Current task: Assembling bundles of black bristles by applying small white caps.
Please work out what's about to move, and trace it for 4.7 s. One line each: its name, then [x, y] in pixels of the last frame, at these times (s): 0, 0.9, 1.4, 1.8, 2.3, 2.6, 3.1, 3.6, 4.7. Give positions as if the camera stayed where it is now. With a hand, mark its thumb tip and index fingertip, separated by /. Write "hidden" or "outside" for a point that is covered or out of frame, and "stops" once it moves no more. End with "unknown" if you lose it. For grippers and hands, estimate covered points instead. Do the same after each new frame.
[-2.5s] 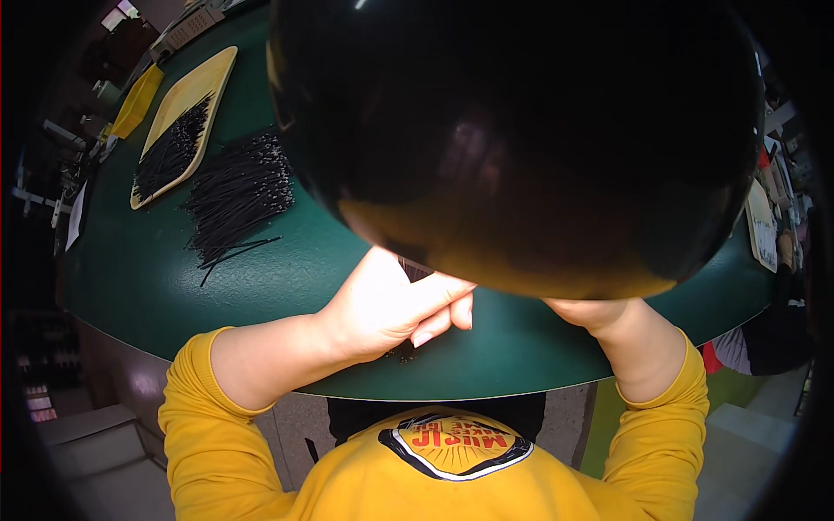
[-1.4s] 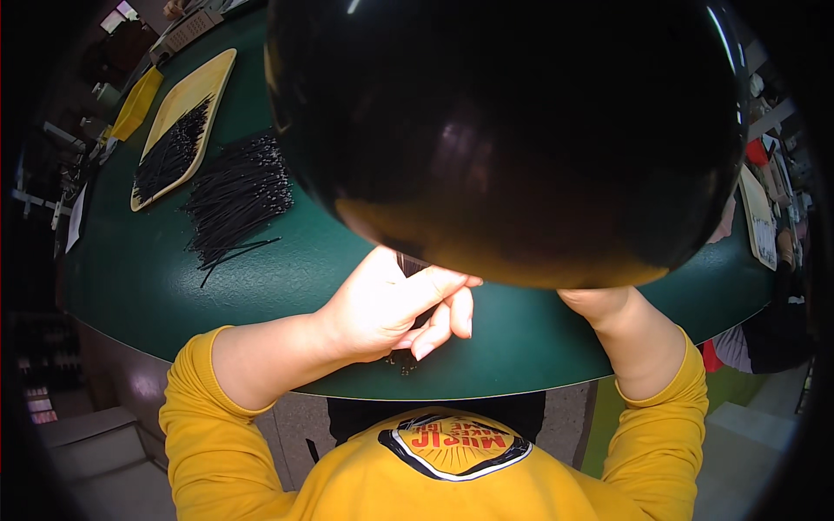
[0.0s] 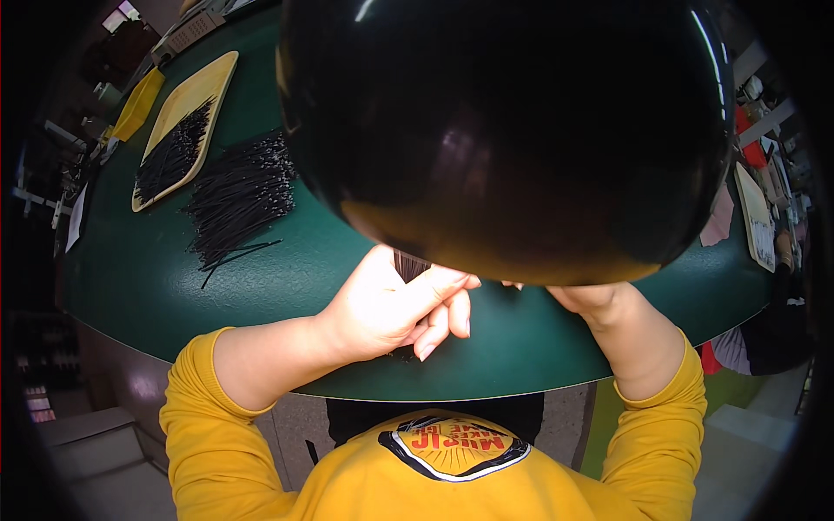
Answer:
bundle of black bristles: [413, 274] [428, 259] [416, 264] [421, 263] [425, 262] [429, 262] [417, 256] [429, 270] [417, 322]
left hand: [460, 266]/[476, 284] [478, 266]/[488, 299] [467, 262]/[475, 286] [469, 264]/[473, 293] [470, 256]/[486, 276] [474, 259]/[485, 288] [462, 247]/[476, 279] [478, 277]/[484, 314] [461, 283]/[455, 318]
right hand: [536, 208]/[508, 206] [541, 199]/[528, 186] [523, 232]/[499, 234] [527, 237]/[518, 226] [523, 238]/[509, 212] [515, 243]/[503, 211] [529, 222]/[491, 227] [505, 213]/[478, 177] [520, 227]/[509, 166]

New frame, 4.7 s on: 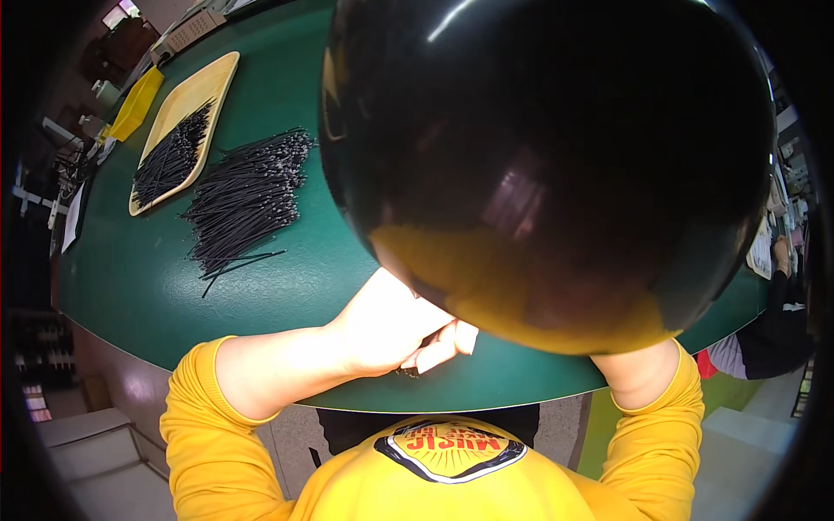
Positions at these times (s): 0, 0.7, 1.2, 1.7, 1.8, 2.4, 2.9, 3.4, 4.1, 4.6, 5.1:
bundle of black bristles: [425, 339] [428, 346] [408, 297] [401, 294] [402, 294] [437, 306] [429, 333] [432, 334] [424, 341] [428, 357] [419, 344]
left hand: [468, 300]/[463, 334] [471, 308]/[468, 346] [460, 295]/[474, 322] [451, 291]/[477, 311] [451, 291]/[481, 315] [496, 306]/[500, 342] [470, 279]/[454, 314] [469, 303]/[463, 335] [468, 294]/[485, 324] [472, 306]/[489, 340] [451, 288]/[479, 304]
right hand: [529, 246]/[519, 184] [508, 297]/[494, 237] [502, 290]/[498, 247] [544, 264]/[545, 230] [557, 250]/[560, 204] [527, 276]/[513, 224] [536, 276]/[516, 255] [531, 257]/[532, 232] [537, 279]/[524, 197] [517, 291]/[514, 244] [554, 237]/[551, 197]

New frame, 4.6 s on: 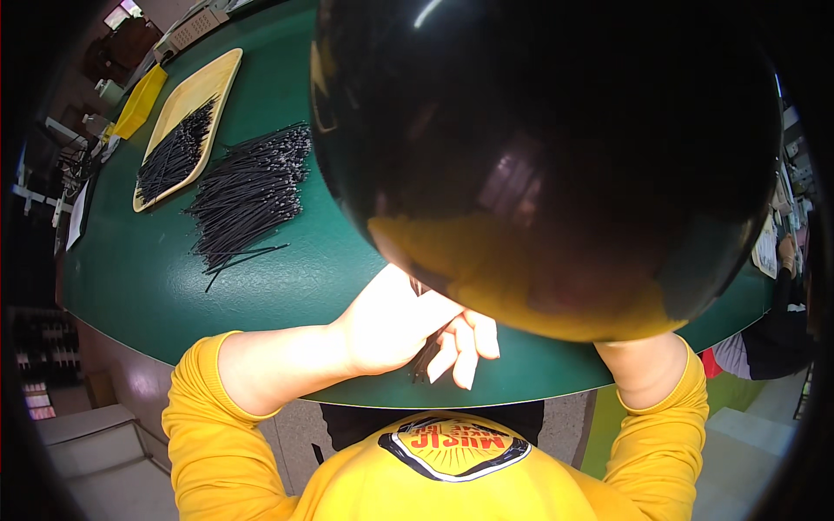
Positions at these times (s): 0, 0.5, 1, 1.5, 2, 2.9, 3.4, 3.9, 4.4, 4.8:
bundle of black bristles: [427, 345] [418, 333] [341, 193] [316, 174] [399, 295] [440, 284] [423, 272] [423, 269] [420, 264] [410, 267]
single black bristle: hidden hidden [365, 160] [344, 177] [344, 177] [344, 177] [344, 177] [344, 177] [344, 177] hidden
left hand: [472, 295]/[489, 329] [451, 276]/[480, 293] [346, 139]/[361, 124] [326, 131]/[354, 119] [460, 284]/[467, 284] [479, 289]/[489, 326] [470, 271]/[475, 293] [480, 279]/[460, 298] [477, 266]/[457, 279] [466, 257]/[468, 288]
right hand: [517, 280]/[514, 231] [554, 225]/[551, 185] [595, 149]/[607, 113] [562, 168]/[561, 145] [549, 204]/[546, 181] [506, 270]/[484, 248] [518, 247]/[490, 229] [509, 243]/[512, 213] [503, 238]/[507, 216] [535, 229]/[512, 217]

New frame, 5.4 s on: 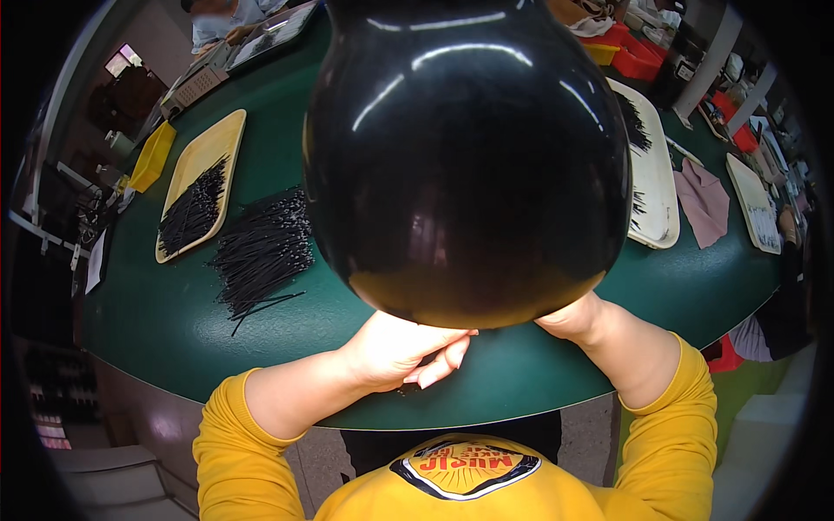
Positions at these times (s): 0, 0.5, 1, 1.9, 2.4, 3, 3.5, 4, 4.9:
bundle of black bristles: [420, 365] [418, 370] [424, 364] [436, 367] [427, 367] [431, 361] [438, 368] [458, 337] [448, 348]
left hand: [468, 313]/[472, 331] [467, 316]/[477, 334] [467, 316]/[477, 334] [480, 316]/[486, 349] [473, 316]/[478, 351] [470, 309]/[465, 354] [471, 322]/[486, 357] [490, 343]/[492, 390] [470, 309]/[467, 344]
right hand: [503, 268]/[482, 285] [488, 303]/[465, 288] [489, 298]/[467, 285] [497, 278]/[489, 297] [488, 300]/[468, 245] [494, 284]/[468, 249] [505, 308]/[479, 216] [486, 322]/[463, 264] [505, 286]/[490, 262]

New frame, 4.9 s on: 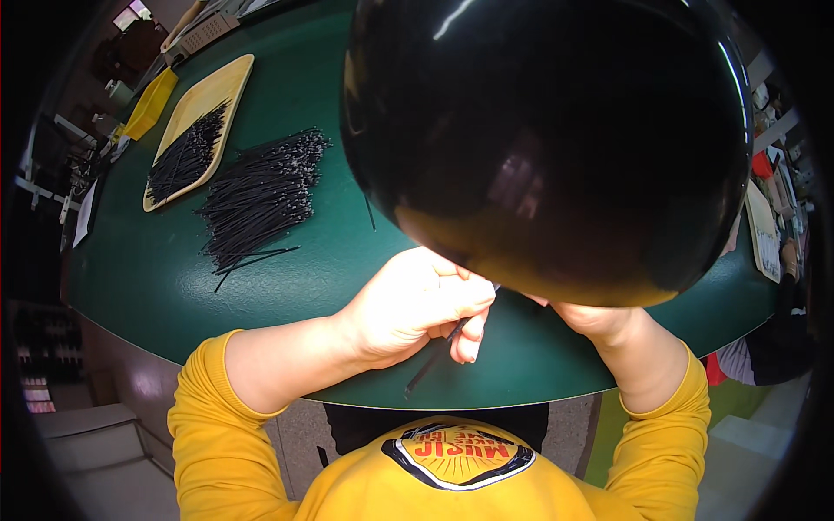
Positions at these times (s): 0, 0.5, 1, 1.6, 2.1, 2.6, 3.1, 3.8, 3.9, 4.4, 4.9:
bundle of black bristles: [459, 326] [478, 324] [476, 313] [565, 224] [610, 172] hidden hidden hidden hidden hidden hidden
left hand: [488, 284]/[479, 322] [497, 296]/[501, 292] unknown
right hand: [528, 263]/[514, 234] [517, 280]/[502, 254] [524, 259]/[502, 254] [620, 149]/[602, 171] [615, 175]/[625, 176] [613, 146]/[621, 136] [563, 148]/[567, 145] [591, 153]/[591, 148] [583, 152]/[584, 147] [587, 151]/[588, 149] [586, 157]/[584, 142]

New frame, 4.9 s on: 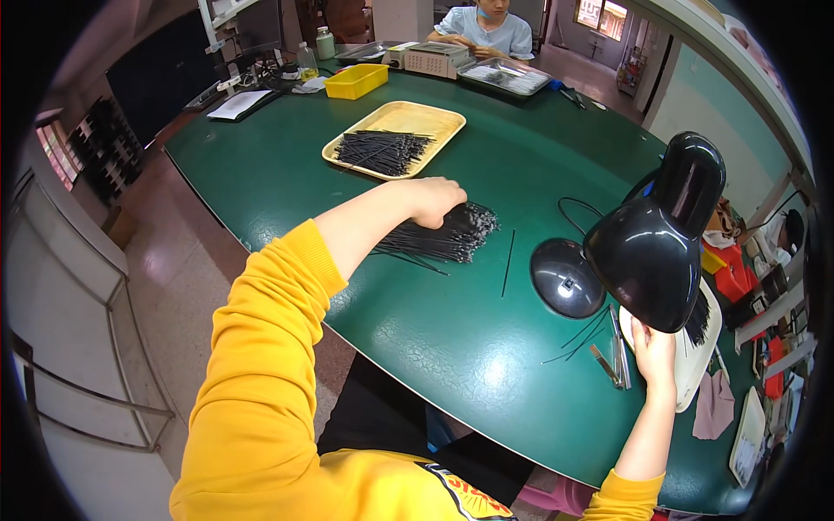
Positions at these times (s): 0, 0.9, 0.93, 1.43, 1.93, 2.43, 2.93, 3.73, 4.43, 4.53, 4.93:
thick bundle of black bristles: hidden [430, 201] [432, 201] [433, 205] [425, 187] [508, 332] [506, 343] [535, 354] [531, 356] stops
left hand: [433, 218]/[458, 200] [424, 206]/[438, 191] [424, 205]/[437, 190] [437, 222]/[435, 200] [445, 200]/[436, 179] [537, 339]/[528, 335] [532, 356]/[542, 337] [570, 361]/[567, 367] [566, 354]/[559, 362] [565, 353]/[558, 360] [559, 358]/[551, 364]
right hand: [638, 321]/[642, 312] [638, 318]/[638, 317] [638, 318]/[638, 318] [637, 318]/[638, 319] [638, 315]/[638, 314] [549, 342]/[567, 298] [507, 362]/[512, 317] [576, 350]/[577, 333] [577, 365]/[583, 344] [585, 357]/[593, 336] [637, 327]/[645, 311]

